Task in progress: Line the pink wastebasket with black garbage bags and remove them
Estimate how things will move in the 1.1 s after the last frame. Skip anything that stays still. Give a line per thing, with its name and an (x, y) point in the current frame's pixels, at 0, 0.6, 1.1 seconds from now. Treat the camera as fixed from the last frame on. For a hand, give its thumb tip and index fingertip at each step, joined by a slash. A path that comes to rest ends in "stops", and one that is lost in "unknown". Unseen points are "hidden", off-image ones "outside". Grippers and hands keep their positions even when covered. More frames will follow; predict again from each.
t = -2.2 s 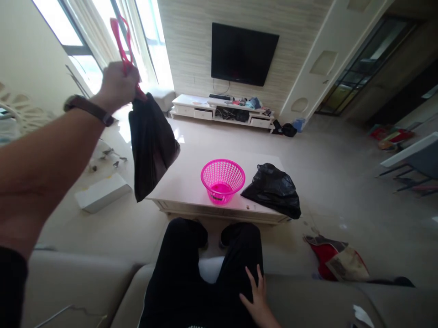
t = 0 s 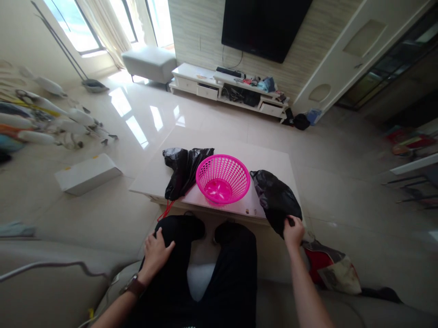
plain black garbage bag: (277, 200) (285, 258) (293, 289)
left hand: (172, 238)/(162, 229) (216, 196)/(204, 188) (219, 207)/(213, 200)
right hand: (287, 218)/(286, 217) (332, 263)/(318, 253) (356, 290)/(375, 278)

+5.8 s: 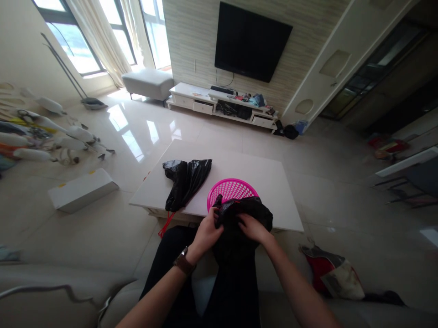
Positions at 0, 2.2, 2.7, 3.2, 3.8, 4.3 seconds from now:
pink plastic wastebasket: (233, 195) (233, 213) (231, 216) (223, 222) (227, 227) (227, 231)
plain black garbage bag: (241, 228) (233, 216) (230, 219) (223, 224) (226, 229) (226, 234)
right hand: (238, 223)/(234, 217) (252, 193)/(250, 197) (255, 226)/(260, 222) (248, 234)/(250, 231) (258, 241)/(259, 236) (263, 254)/(267, 245)

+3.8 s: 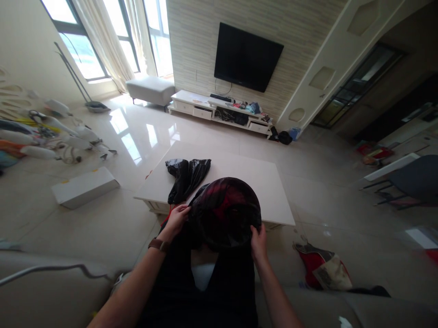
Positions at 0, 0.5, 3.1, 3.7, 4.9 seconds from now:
pink plastic wastebasket: (224, 213) (225, 214) (219, 231) (223, 257) (223, 231)
plain black garbage bag: (224, 215) (224, 216) (219, 233) (223, 260) (223, 233)
right hand: (251, 225)/(253, 222) (255, 230)/(259, 225) (263, 218)/(255, 218) (256, 218)/(256, 221) (261, 225)/(255, 218)

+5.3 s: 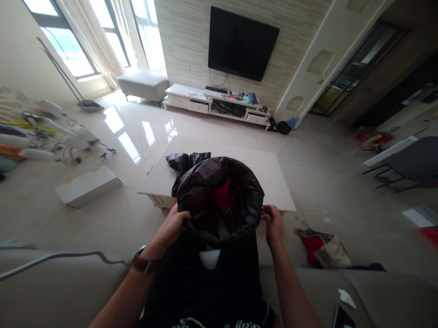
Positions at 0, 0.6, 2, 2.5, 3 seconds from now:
pink plastic wastebasket: (220, 200) (216, 198) (209, 209) stops
plain black garbage bag: (220, 200) (216, 199) (209, 209) stops
right hand: (269, 205)/(262, 207) (242, 214)/(242, 213) (243, 222)/(242, 225) stops

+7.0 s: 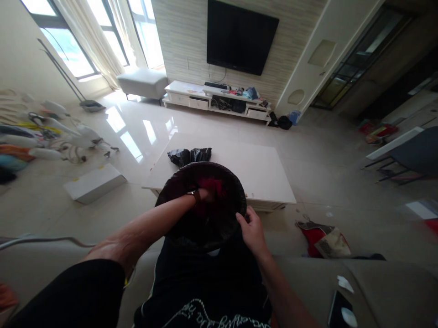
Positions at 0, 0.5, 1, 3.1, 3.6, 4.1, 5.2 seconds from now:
pink plastic wastebasket: (203, 204) (202, 204) (199, 206) (207, 201) (205, 201) (210, 198) (231, 175)
plain black garbage bag: (203, 205) (202, 205) (199, 207) (207, 202) (205, 202) (210, 199) (229, 176)
right hand: (237, 213)/(237, 217) (237, 212)/(237, 216) (234, 213)/(234, 218) (238, 210)/(242, 218) (238, 210)/(240, 217) (244, 208)/(244, 214) (247, 194)/(248, 195)

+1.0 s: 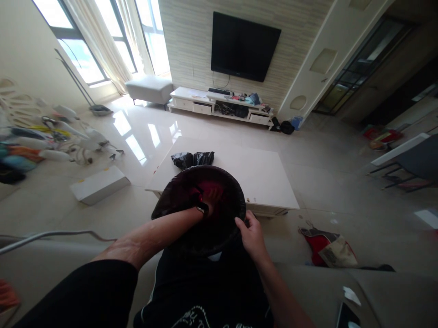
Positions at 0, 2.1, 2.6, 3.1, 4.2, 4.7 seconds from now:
pink plastic wastebasket: (201, 209) (209, 204) (207, 204) (213, 202) (233, 179) (228, 186)
plain black garbage bag: (201, 210) (209, 205) (207, 205) (213, 202) (231, 180) (228, 187)
right hand: (236, 216)/(236, 222) (240, 214)/(244, 222) (240, 214)/(242, 221) (246, 212)/(246, 218) (249, 197)/(250, 199) (248, 207)/(247, 208)

